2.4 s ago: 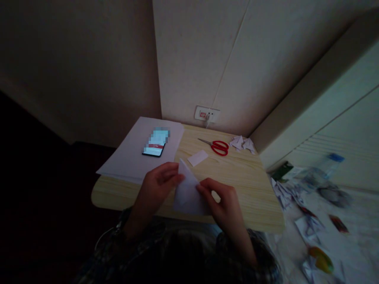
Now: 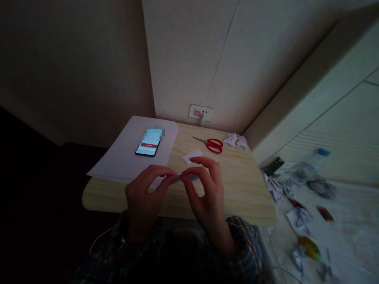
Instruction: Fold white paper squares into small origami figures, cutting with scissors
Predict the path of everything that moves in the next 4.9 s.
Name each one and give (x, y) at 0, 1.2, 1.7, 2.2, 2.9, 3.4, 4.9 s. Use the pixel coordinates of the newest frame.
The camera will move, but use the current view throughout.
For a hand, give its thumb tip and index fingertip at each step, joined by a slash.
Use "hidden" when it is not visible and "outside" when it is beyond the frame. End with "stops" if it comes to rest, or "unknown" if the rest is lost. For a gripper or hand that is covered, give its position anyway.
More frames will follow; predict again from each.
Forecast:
white folded origami paper: (178, 177) (178, 185) (187, 177) (188, 172) (190, 181) (187, 182) (181, 177)
left hand: (174, 173)/(177, 177) (174, 172)/(176, 176) (175, 178)/(173, 170) (185, 182)/(178, 175) (182, 183)/(180, 174) (176, 187)/(175, 181) (176, 185)/(174, 184)
right hand: (186, 176)/(183, 175) (189, 178)/(188, 178) (202, 172)/(203, 178) (202, 172)/(204, 180) (209, 173)/(209, 181) (206, 178)/(207, 188) (202, 180)/(202, 188)

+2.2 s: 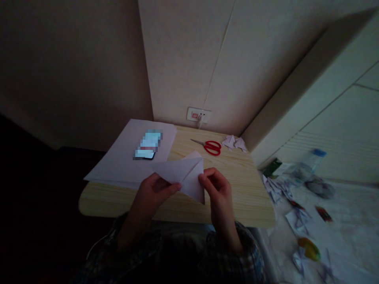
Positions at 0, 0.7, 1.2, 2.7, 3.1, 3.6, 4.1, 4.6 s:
white folded origami paper: (187, 175) (188, 185) (186, 186) (180, 180) (183, 190) (182, 189) (176, 193) (178, 191)
left hand: (184, 185)/(176, 179) (181, 187)/(178, 178) (175, 190)/(173, 185) (174, 189)/(172, 187) (176, 192)/(175, 186) (176, 190)/(173, 183) (181, 190)/(177, 188) (180, 187)/(178, 186)
right hand: (200, 175)/(202, 183) (207, 176)/(208, 184) (205, 181)/(205, 191) (201, 183)/(200, 191) (201, 184)/(194, 191) (202, 185)/(192, 189) (188, 191)/(189, 204) (196, 188)/(197, 196)

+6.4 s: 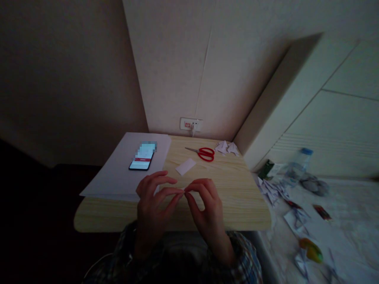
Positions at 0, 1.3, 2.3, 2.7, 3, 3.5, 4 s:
white folded origami paper: (178, 191) (167, 186) (185, 206) (189, 205) (186, 207) (185, 197) (186, 188)
left hand: (179, 190)/(181, 193) (151, 180)/(149, 182) (174, 194)/(174, 186) (178, 197)/(181, 189) (174, 189)/(178, 188) (169, 188)/(163, 188) (177, 196)/(178, 183)
right hand: (188, 192)/(185, 193) (217, 183)/(215, 186) (203, 187)/(203, 199) (204, 186)/(204, 198) (200, 190)/(195, 193) (190, 196)/(197, 187) (192, 197)/(193, 190)

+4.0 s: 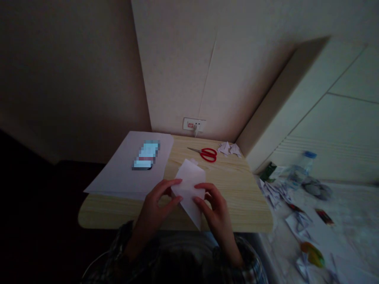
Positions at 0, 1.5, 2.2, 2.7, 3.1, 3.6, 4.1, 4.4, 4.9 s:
white folded origami paper: (189, 188) (184, 207) (184, 202) (192, 189) (185, 182) (177, 188) (178, 194) stops
left hand: (180, 195)/(181, 183) (183, 196)/(175, 192) (182, 193)/(177, 189) (186, 197)/(184, 187) (184, 194)/(182, 183) (177, 189)/(172, 183) (175, 186)/(176, 189) (171, 183)/(174, 186) (171, 183)/(172, 190)
right hand: (195, 197)/(196, 189) (190, 198)/(193, 203) (189, 199)/(189, 196) (195, 194)/(192, 191) (186, 201)/(181, 188) (187, 204)/(184, 188) (186, 207)/(185, 189) (187, 209)/(186, 191) (190, 205)/(188, 193)

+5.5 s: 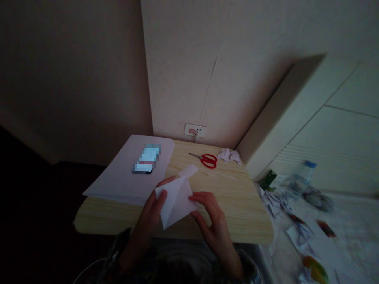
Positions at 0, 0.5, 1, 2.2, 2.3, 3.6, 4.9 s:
left hand: (168, 187)/(172, 181) (166, 187)/(170, 182) (175, 195)/(174, 184) (172, 190)/(172, 186) (172, 191)/(172, 186) (178, 199)/(176, 195) (167, 189)/(172, 192)
right hand: (192, 212)/(189, 200) (190, 214)/(186, 202) (192, 216)/(186, 203) (189, 220)/(186, 210) (189, 219)/(185, 211) (193, 212)/(187, 211) (189, 216)/(185, 217)

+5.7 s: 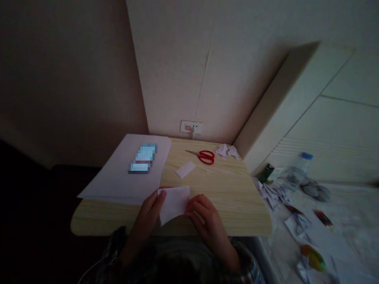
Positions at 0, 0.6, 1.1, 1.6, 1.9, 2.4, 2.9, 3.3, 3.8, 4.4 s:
white folded origami paper: (174, 203) (169, 207) (177, 205) (173, 207) (172, 206) (176, 202) (174, 207) (171, 207) (176, 208) (172, 210)
left hand: (167, 190)/(172, 192) (163, 189)/(172, 192) (171, 192)/(175, 197) (165, 192)/(170, 203) (163, 192)/(168, 203) (171, 193)/(170, 202) (168, 193)/(170, 201) (169, 192)/(168, 203) (173, 193)/(172, 206) (166, 195)/(167, 207)
right hand: (185, 212)/(185, 219) (174, 222)/(173, 215) (176, 225)/(177, 217) (177, 224)/(174, 218) (177, 221)/(171, 218) (188, 211)/(185, 214) (181, 217)/(182, 220) (168, 230)/(170, 218) (174, 228)/(175, 219) (172, 228)/(171, 222)

